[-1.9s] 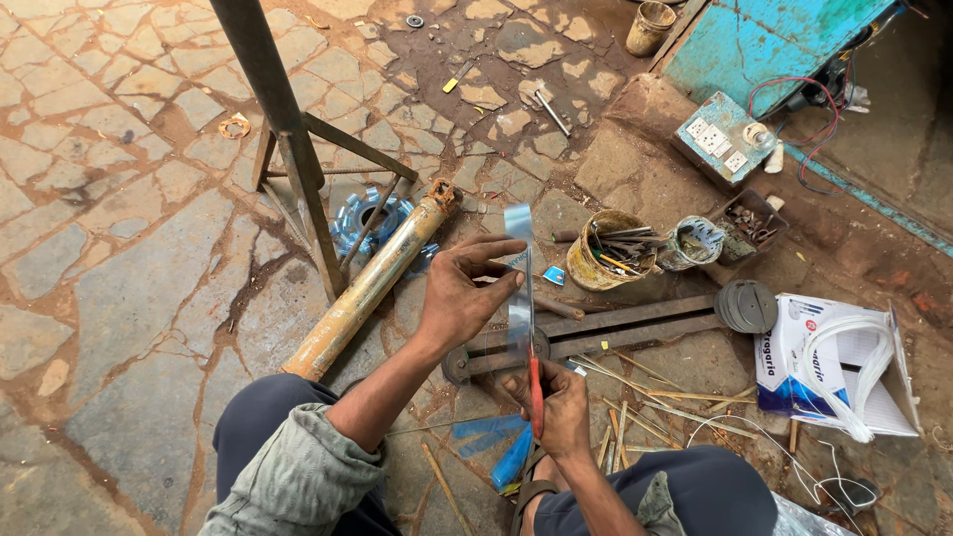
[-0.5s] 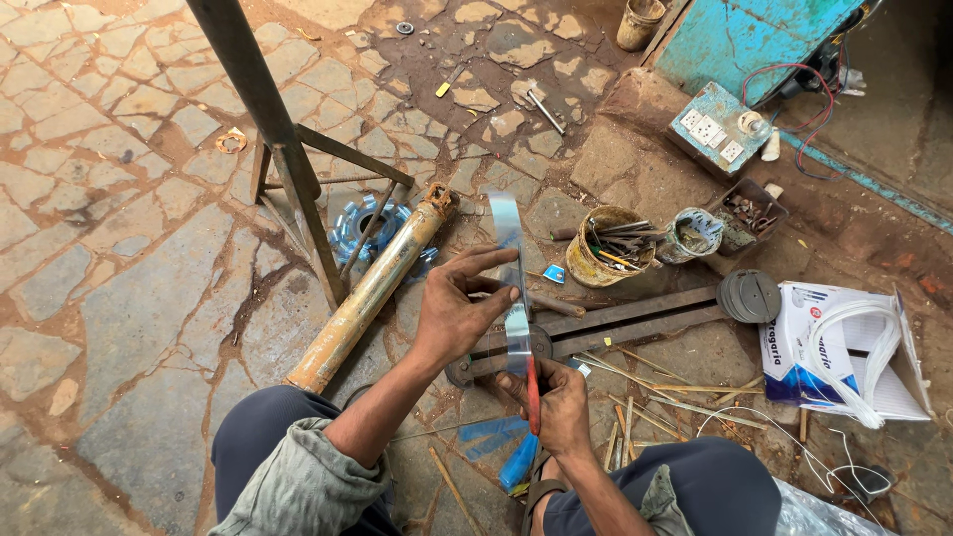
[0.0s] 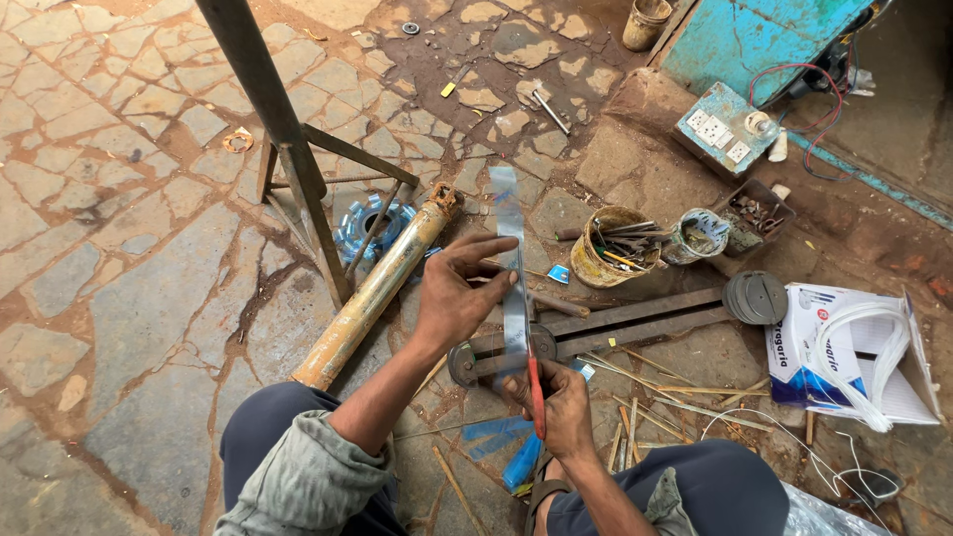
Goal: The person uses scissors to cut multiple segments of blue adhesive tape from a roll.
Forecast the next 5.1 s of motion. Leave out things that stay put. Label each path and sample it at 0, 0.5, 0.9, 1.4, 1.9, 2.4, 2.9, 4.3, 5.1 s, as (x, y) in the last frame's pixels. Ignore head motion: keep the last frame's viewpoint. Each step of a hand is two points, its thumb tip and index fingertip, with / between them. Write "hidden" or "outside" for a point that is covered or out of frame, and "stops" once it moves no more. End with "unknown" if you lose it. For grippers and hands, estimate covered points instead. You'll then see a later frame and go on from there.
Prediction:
red-handled scissors: (532, 365) (534, 356) (530, 362) (534, 357) (538, 354) (542, 350) (542, 344) (648, 346) (852, 477)
translucent blue strip: (511, 268) (515, 275) (508, 287) (518, 300) (523, 303) (526, 318) (525, 335) (287, 438) (349, 427)
translucent blue strip: (494, 429) (494, 429) (494, 429) (494, 429) (494, 429) (494, 429) (494, 429) (494, 429) (496, 455)
translucent blue strip with print: (494, 429) (494, 429) (494, 429) (494, 429) (494, 429) (494, 429) (494, 429) (494, 429) (496, 455)
left hand: (514, 276)/(516, 241) (523, 294)/(524, 257) (513, 267)/(513, 237) (519, 285)/(517, 244) (524, 301)/(522, 247) (526, 311)/(528, 250) (525, 324)/(531, 263) (359, 431)/(367, 421) (526, 454)/(527, 430)
right hand: (504, 384)/(520, 397) (505, 378)/(523, 390) (502, 385)/(521, 398) (504, 380)/(525, 394) (509, 378)/(521, 380) (511, 376)/(526, 382) (514, 366)/(530, 379) (633, 356)/(632, 371) outside/(863, 526)

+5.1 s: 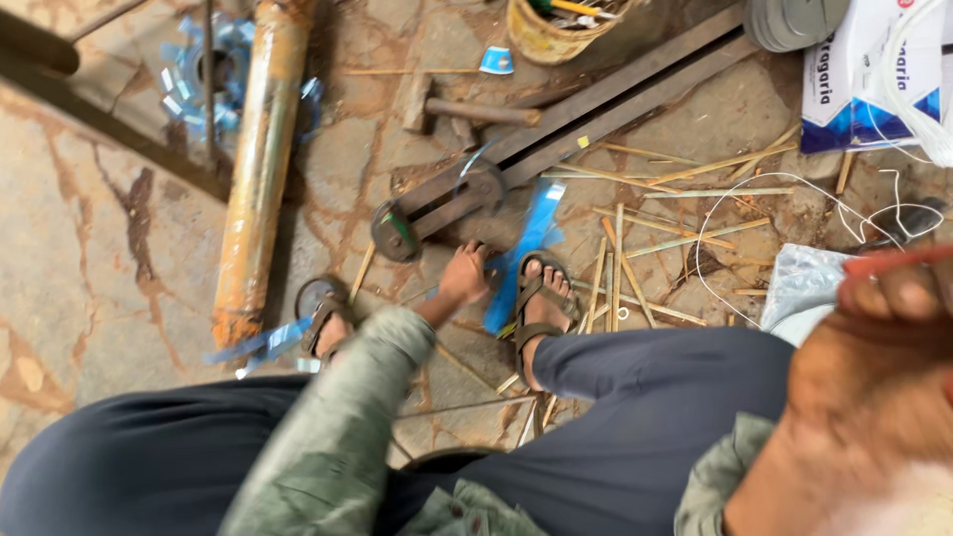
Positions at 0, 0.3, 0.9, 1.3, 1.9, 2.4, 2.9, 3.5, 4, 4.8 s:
red-handled scissors: (908, 262) (923, 288) (823, 132) (552, 156) (488, 213) (444, 298) (449, 297) (456, 288) stops
translucent blue strip: (467, 296) (471, 298) (470, 250) (471, 190) (440, 276) (211, 195) (247, 212) (263, 211) (299, 239) (314, 261)
translucent blue strip: (463, 293) (468, 297) (467, 255) (396, 207) (364, 256) (141, 189) (191, 215) (208, 213) (241, 220) (215, 205)
translucent blue strip with print: (463, 293) (468, 297) (467, 255) (384, 245) (364, 256) (141, 189) (191, 215) (208, 213) (241, 220) (215, 205)
left hand: (498, 276)/(494, 249) (500, 268)/(495, 252) (497, 218)/(504, 221) (435, 256)/(424, 246) (398, 247)/(422, 237) (284, 245)/(264, 205) (294, 247)/(269, 203) (312, 248)/(292, 204) (334, 266)/(291, 193) (307, 245)/(264, 177)
right hand: outside/(906, 322) outside/(918, 356) (793, 134)/(764, 153) (491, 200)/(507, 189) (464, 257)/(466, 235) (431, 351)/(460, 337) (430, 342)/(462, 337) (436, 333)/(469, 327) (434, 327)/(468, 323) (429, 326)/(463, 321)

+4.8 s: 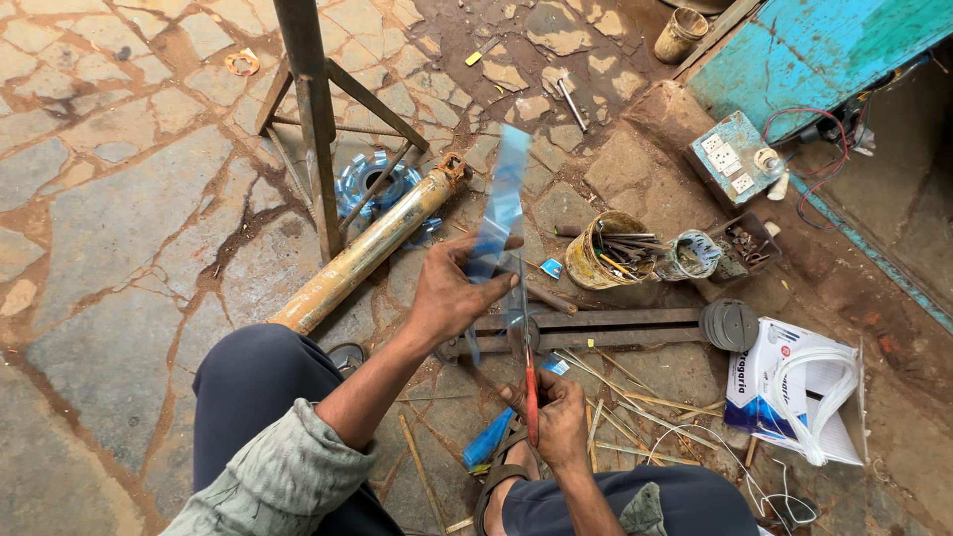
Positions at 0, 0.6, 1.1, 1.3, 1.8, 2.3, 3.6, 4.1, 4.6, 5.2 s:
translucent blue strip: (514, 290) (517, 290) (517, 290) (517, 290) (520, 291) (522, 298) (523, 293) (533, 300) (524, 309) (532, 314)
translucent blue strip: (491, 238) (496, 256) (504, 265) (493, 260) (495, 245) (497, 252) (501, 257) (511, 271) (501, 250) (509, 268)
translucent blue strip with print: (491, 238) (496, 256) (504, 265) (493, 260) (495, 245) (497, 252) (501, 257) (511, 271) (501, 250) (509, 268)
left hand: (515, 281)/(517, 241) (520, 294)/(523, 243) (524, 304)/(523, 247) (522, 287)/(522, 241) (524, 290)/(523, 251) (527, 286)/(525, 255) (528, 288)/(529, 255) (536, 309)/(538, 273) (530, 285)/(529, 255) (536, 309)/(536, 267)

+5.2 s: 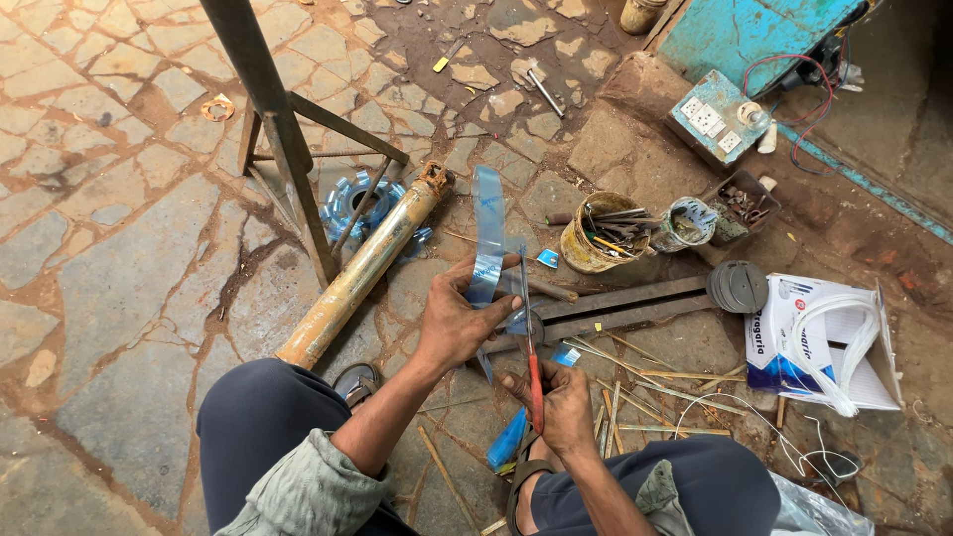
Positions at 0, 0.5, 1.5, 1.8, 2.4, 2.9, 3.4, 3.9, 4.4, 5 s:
red-handled scissors: (533, 357) (541, 348) (591, 322) (590, 314) (594, 317) (629, 288) (597, 324) (536, 368) stops
translucent blue strip: (517, 310) (529, 328) (293, 419) (287, 405) (359, 376) hidden hidden hidden hidden hidden
translucent blue strip: (487, 268) (501, 279) (325, 396) (338, 391) (365, 213) (572, 295) (541, 291) (499, 221) (501, 229) (501, 232)
translucent blue strip with print: (487, 268) (501, 279) (325, 396) (338, 391) (365, 213) (532, 308) (513, 302) (488, 269) (494, 277) (500, 271)
left hand: (519, 304)/(514, 263) (527, 321)/(529, 281) (334, 405)/(332, 398) (353, 393)/(354, 383) (349, 252)/(358, 266) (533, 304)/(531, 302) (533, 286)/(538, 289) (508, 276)/(507, 241) (514, 280)/(511, 241) (518, 279)/(510, 241)
right hand: (504, 382)/(519, 393) (513, 368)/(527, 387) (575, 334)/(578, 340) (574, 329)/(577, 338) (567, 327)/(571, 328) (578, 301)/(589, 293) (561, 341)/(563, 339) (519, 394)/(520, 396) (503, 393)/(521, 399) (503, 394)/(524, 402)

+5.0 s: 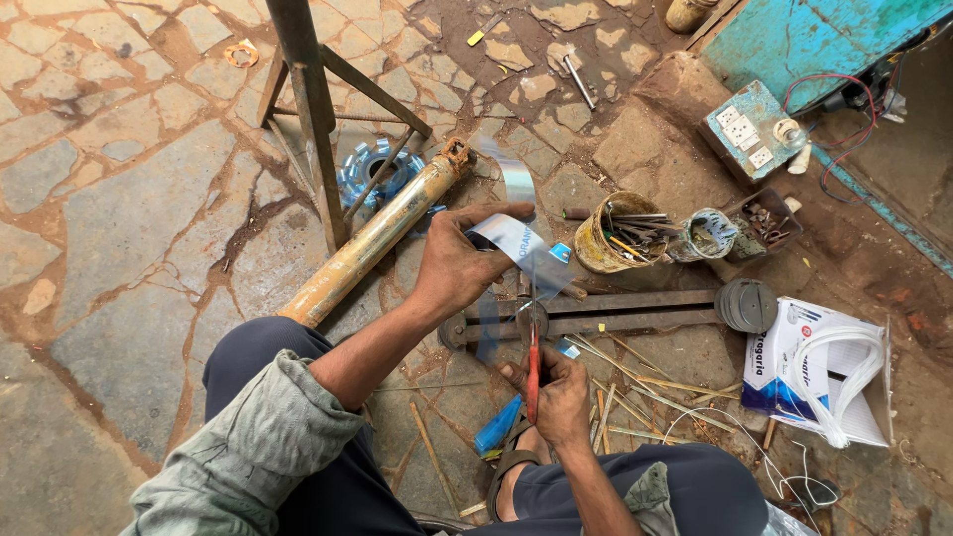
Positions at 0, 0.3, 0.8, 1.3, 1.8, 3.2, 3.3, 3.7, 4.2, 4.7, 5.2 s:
translucent blue strip: (520, 201) (525, 201) (544, 229) (546, 198) (550, 217) (545, 215) (546, 206) (548, 232) (540, 260) (537, 271) (540, 279)
translucent blue strip with print: (514, 243) (515, 258) (519, 287) (499, 285) (510, 300) (463, 269) (483, 275) (481, 290) (472, 284) (487, 282) (471, 288)
left hand: (532, 252)/(528, 212) (528, 258)/(534, 217) (539, 284)/(548, 226) (541, 268)/(545, 226) (545, 287)/(552, 235) (544, 250)/(551, 216) (539, 248)/(545, 218) (544, 268)/(551, 230) (542, 262)/(546, 221) stops

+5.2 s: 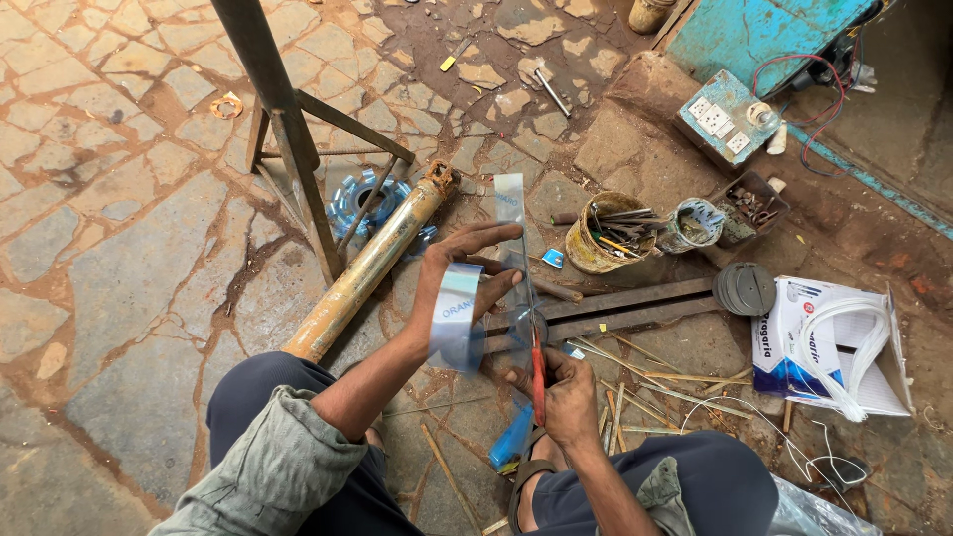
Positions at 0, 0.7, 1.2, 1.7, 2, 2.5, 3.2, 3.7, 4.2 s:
red-handled scissors: (536, 351) (534, 352) (537, 347) (539, 343) (550, 349) (615, 331) (595, 317) (605, 328) (570, 322)
translucent blue strip: (517, 290) (517, 311) (522, 318) (524, 324) (500, 312) (393, 361) (314, 398) (319, 410) (319, 410)
translucent blue strip with print: (456, 305) (455, 300) (468, 312) (474, 322) (460, 327) (393, 359) (347, 381) (331, 347) (520, 354)
left hand: (518, 279)/(518, 230) (514, 265)/(515, 225) (522, 284)/(526, 243) (525, 298)/(530, 255) (480, 292)/(489, 255) (297, 396)/(296, 396) (356, 381)/(359, 374) (329, 342)/(329, 333) (486, 315)/(492, 306)
right hand: (504, 374)/(525, 382) (505, 375)/(522, 386) (506, 369)/(525, 383) (508, 364)/(521, 377) (547, 351)/(542, 363) (593, 346)/(601, 357) (568, 331)/(583, 335) (577, 338)/(588, 337) (562, 326)/(546, 344)

